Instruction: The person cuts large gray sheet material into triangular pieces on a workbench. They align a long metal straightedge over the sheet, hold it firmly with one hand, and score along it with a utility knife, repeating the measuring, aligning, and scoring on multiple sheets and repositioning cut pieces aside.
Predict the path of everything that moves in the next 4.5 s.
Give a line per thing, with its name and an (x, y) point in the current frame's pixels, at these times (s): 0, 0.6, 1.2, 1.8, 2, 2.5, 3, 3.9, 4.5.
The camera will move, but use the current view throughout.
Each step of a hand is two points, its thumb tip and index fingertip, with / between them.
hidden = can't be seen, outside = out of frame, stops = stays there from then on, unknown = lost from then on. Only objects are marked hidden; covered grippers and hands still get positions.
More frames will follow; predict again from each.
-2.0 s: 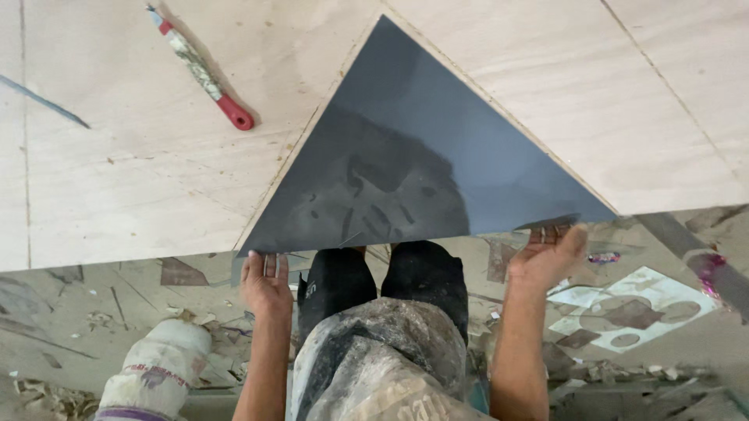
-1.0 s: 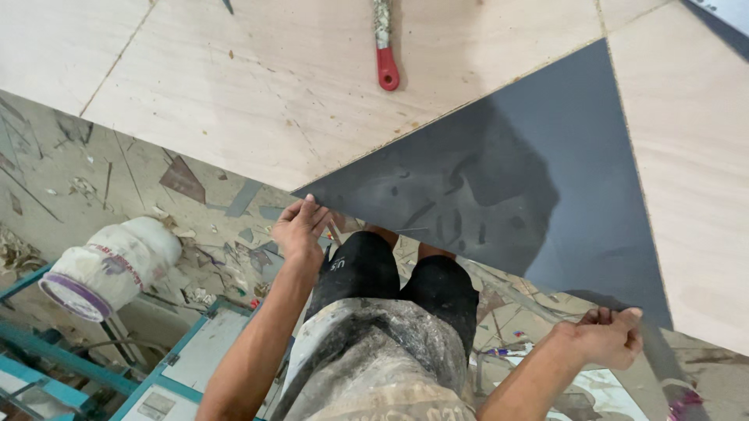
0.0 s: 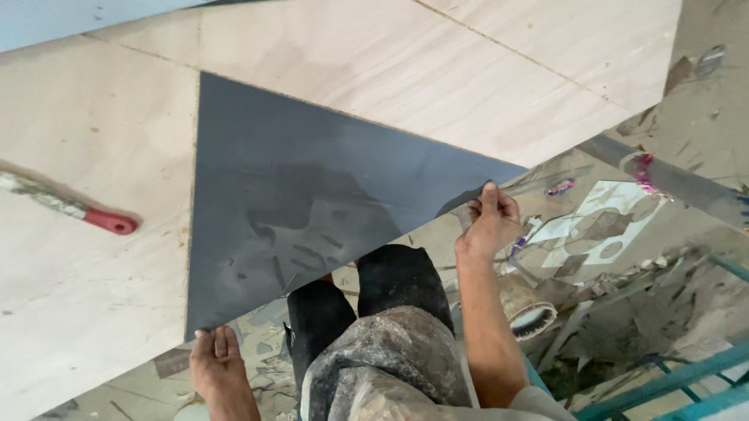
gray triangular sheet piece: (304, 193) (333, 186) (332, 166) (143, 338) outside outside outside outside outside
left hand: (199, 332)/(208, 329) (212, 320)/(213, 324) (206, 295)/(210, 299) outside outside outside outside outside outside
right hand: (492, 186)/(492, 195) (489, 178)/(490, 187) (468, 157)/(478, 160) (149, 196)/(158, 163) outside outside outside outside outside

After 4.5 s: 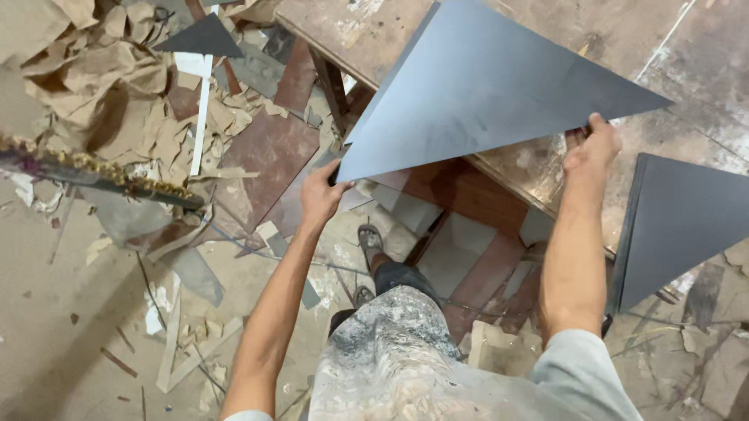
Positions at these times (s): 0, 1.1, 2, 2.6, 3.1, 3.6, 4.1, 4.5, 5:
gray triangular sheet piece: (480, 94) (460, 104) (462, 107) (457, 102) (457, 100) (463, 111) (465, 101) stops
left hand: (353, 187)/(340, 163) (362, 170)/(352, 155) (359, 176)/(349, 158) (354, 175)/(346, 160) (373, 181)/(352, 137) (375, 183)/(357, 149) (380, 171)/(364, 138) (360, 157)/(350, 104) (361, 152)/(361, 121)
right hand: (593, 109)/(597, 105) (527, 117)/(531, 123) (523, 122)/(532, 128) (519, 117)/(531, 123) (534, 80)/(566, 65) (539, 95)/(559, 81) (433, 169)/(432, 176) (406, 125)/(401, 128) (409, 297)/(403, 303)

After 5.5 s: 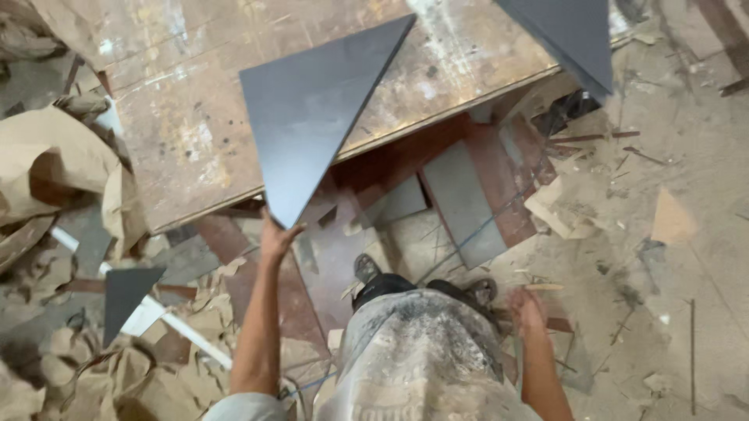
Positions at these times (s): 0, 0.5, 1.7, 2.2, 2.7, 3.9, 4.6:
left hand: (305, 224)/(262, 206) (463, 292)/(444, 278) outside outside outside outside outside
right hand: (522, 281)/(516, 277) (675, 362)/(666, 359) outside outside outside outside outside

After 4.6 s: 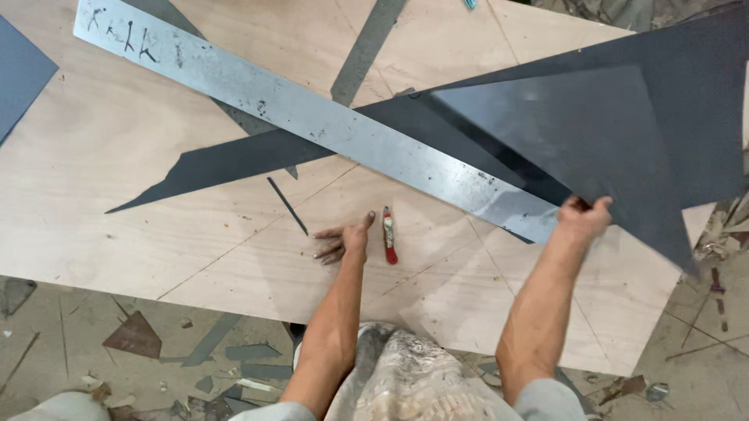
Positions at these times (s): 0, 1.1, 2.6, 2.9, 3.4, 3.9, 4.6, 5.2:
gray triangular sheet piece: (579, 134) (284, 273) (240, 365) (242, 360) (231, 387) (218, 362) (203, 356) (165, 316)
large gray sheet with narrow tail: (691, 123) (691, 123) (691, 123) (691, 123) (691, 123) (587, 181) (505, 294) (437, 354)
long metal straightedge: (310, 119) (310, 119) (350, 63) (325, 25) (466, 41) stops
left hand: (375, 204)/(306, 238) (294, 297)/(303, 296) (265, 390)/(264, 383) (256, 383)/(253, 377) outside/(251, 417) (227, 396)/(234, 385) (217, 367)/(223, 357) (191, 346)/(198, 325)
right hand: (626, 189)/(605, 173) (365, 306)/(360, 298) (513, 158)/(523, 122) (501, 94)/(503, 45) (514, 132)/(534, 111) (570, 202)/(564, 205) (500, 280)/(498, 289) (447, 317)/(458, 320)

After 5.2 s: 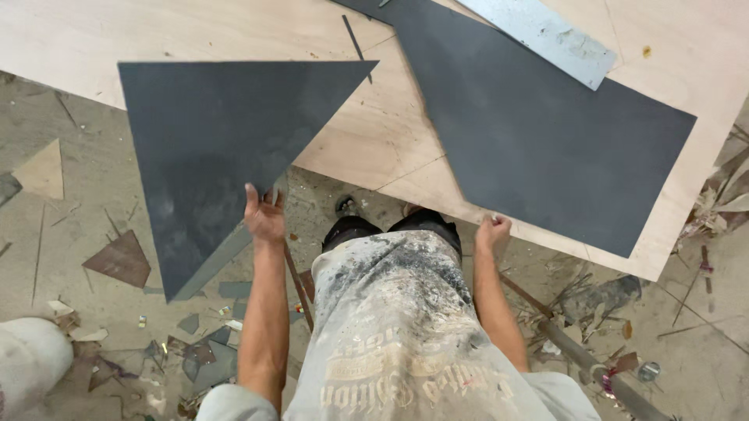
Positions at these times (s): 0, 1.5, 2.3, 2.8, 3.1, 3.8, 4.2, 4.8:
gray triangular sheet piece: (222, 140) (266, 98) stops
large gray sheet with narrow tail: (532, 134) (574, 119) (526, 160) (531, 153) (524, 164) (541, 145) stops
long metal straightedge: (538, 33) (538, 33) (538, 33) (538, 33) (538, 33) outside outside (416, 33)
red-handled utility knife: hidden (428, 152) (423, 190) (523, 240) (530, 262) (542, 109) (534, 74) (513, 163)
left hand: (243, 179)/(248, 167) (425, 159)/(415, 153) (408, 210)/(401, 202) (397, 195)/(388, 184) (411, 168)/(400, 161) (380, 178)/(368, 179) (362, 189)/(347, 190) (368, 136)/(365, 140)
right hand: (495, 198)/(504, 203) (547, 198)/(542, 198) (422, 183)/(412, 183) (519, 216)/(515, 225) (535, 241)/(526, 246) (538, 104)/(557, 90) (519, 93)/(551, 50) (499, 169)/(509, 171)

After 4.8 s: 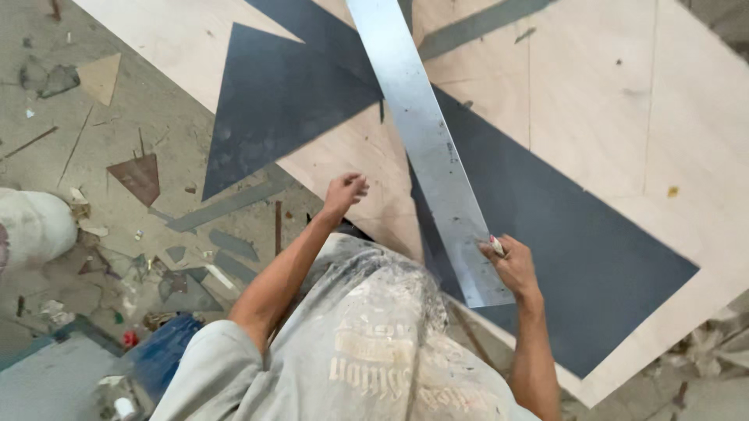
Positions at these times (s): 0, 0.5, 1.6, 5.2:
long metal straightedge: (415, 117) (372, 169) (441, 204) hidden
red-handled utility knife: (497, 247) (441, 355) (501, 399) (388, 266)
left hand: (368, 170)/(369, 170) (363, 129)/(367, 137) (424, 211)/(418, 212) unknown
right hand: (482, 246)/(492, 251) (433, 344)/(436, 354) (493, 384)/(496, 388) (398, 253)/(396, 259)

